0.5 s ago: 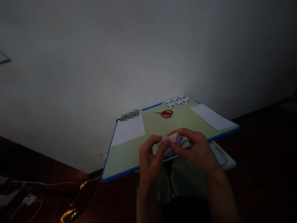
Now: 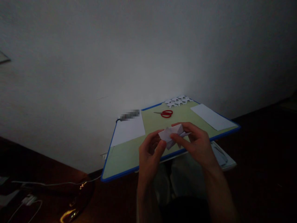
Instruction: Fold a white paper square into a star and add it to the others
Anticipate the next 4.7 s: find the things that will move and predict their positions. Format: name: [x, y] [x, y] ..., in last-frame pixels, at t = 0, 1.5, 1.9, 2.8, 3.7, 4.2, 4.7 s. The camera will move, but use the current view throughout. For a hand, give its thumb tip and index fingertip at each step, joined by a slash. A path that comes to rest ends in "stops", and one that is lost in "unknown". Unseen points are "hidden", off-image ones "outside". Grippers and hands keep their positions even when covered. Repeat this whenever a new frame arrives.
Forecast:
folded white paper: [171, 136] [172, 151] [173, 145] [175, 143] [174, 135] stops
left hand: [167, 140]/[164, 132] [169, 144]/[164, 134] [167, 141]/[168, 135] [173, 147]/[174, 148] [138, 114]/[135, 110] [137, 115]/[135, 112] unknown
right hand: [171, 135]/[172, 128] [177, 160]/[167, 144] [176, 150]/[175, 144] [176, 145]/[178, 145] [176, 134]/[177, 135] stops

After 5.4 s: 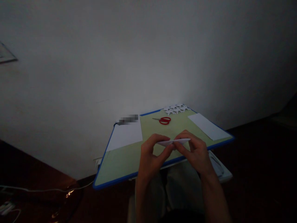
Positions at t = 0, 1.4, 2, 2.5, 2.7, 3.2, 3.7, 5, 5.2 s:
folded white paper: [173, 142] [168, 157] [169, 154] [170, 153] [172, 153] [172, 150] [173, 157] [172, 161] [171, 160]
left hand: [171, 144]/[170, 144] [168, 158]/[167, 158] [166, 155]/[164, 156] [169, 156]/[167, 155] [171, 156]/[169, 152] [170, 154]/[168, 153] [169, 155]/[171, 158] [167, 158]/[170, 163] [177, 171]/[169, 157]
right hand: [174, 142]/[175, 145] [171, 160]/[168, 155] [172, 155]/[171, 155] [169, 157]/[171, 155] [171, 154]/[172, 155] [175, 157]/[176, 147] [173, 160]/[174, 157] [178, 164]/[179, 163] [176, 162]/[178, 160]

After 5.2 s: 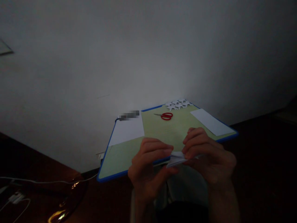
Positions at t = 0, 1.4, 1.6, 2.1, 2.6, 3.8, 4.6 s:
folded white paper: [177, 159] [163, 138] [165, 139] [166, 137] [169, 140] [164, 142] [165, 143]
left hand: [184, 172]/[175, 157] [167, 143]/[158, 134] [170, 146]/[160, 135] [166, 142]/[161, 138] [167, 143]/[166, 141] [166, 156]/[167, 154] [164, 153]/[164, 155]
right hand: [182, 161]/[184, 160] [172, 141]/[169, 135] [174, 140]/[172, 135] [174, 139]/[180, 121] [173, 140]/[174, 133] [170, 155]/[167, 155] [169, 152]/[167, 153]

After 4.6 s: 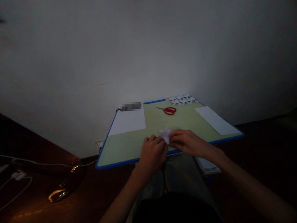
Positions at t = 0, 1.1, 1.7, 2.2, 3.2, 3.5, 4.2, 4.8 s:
left hand: [166, 145]/[166, 147] [166, 140]/[164, 141] [165, 139]/[164, 141] [163, 143]/[168, 141] [169, 151]/[167, 142] [170, 154]/[167, 143] [169, 155]/[165, 145] [167, 155]/[165, 143]
right hand: [171, 145]/[169, 146] [170, 140]/[168, 139] [172, 142]/[168, 143] [171, 142]/[167, 143] [171, 144]/[167, 145] [171, 149]/[169, 144] [172, 150]/[166, 145] [175, 153]/[169, 144]

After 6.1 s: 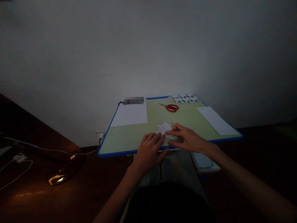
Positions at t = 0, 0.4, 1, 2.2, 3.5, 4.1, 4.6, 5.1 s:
folded white paper: [165, 130] [163, 130] [165, 129] [167, 133] stops
left hand: [168, 149]/[166, 137] [169, 149]/[165, 138] [172, 150]/[168, 136] [168, 148]/[167, 137] [172, 156]/[166, 135] [169, 159]/[165, 135] [166, 154]/[165, 134] [163, 153]/[165, 135]
right hand: [169, 143]/[164, 135] [169, 135]/[163, 130] [168, 135]/[163, 130] [170, 151]/[167, 135] [171, 149]/[165, 138] [167, 152]/[163, 136] [171, 143]/[163, 139] [171, 142]/[166, 142]

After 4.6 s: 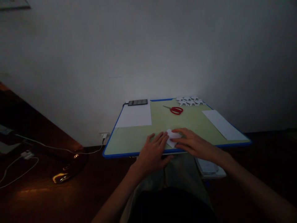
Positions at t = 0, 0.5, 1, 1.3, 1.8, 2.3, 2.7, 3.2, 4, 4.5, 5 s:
left hand: [172, 157]/[170, 137] [168, 156]/[171, 138] [168, 155]/[170, 140] [167, 155]/[170, 144] [167, 157]/[170, 142] [167, 155]/[173, 139] [167, 155]/[170, 141] [167, 152]/[169, 139] [172, 147]/[172, 141] [169, 138]/[168, 138] [168, 138]/[169, 137]
right hand: [177, 146]/[169, 141] [177, 145]/[171, 145] [174, 143]/[172, 142] [175, 145]/[171, 145] [171, 141]/[171, 141] [171, 137]/[170, 140] [170, 138]/[168, 138] [169, 137]/[167, 137] [172, 140]/[167, 130] [172, 141]/[168, 130] [172, 139]/[169, 125]

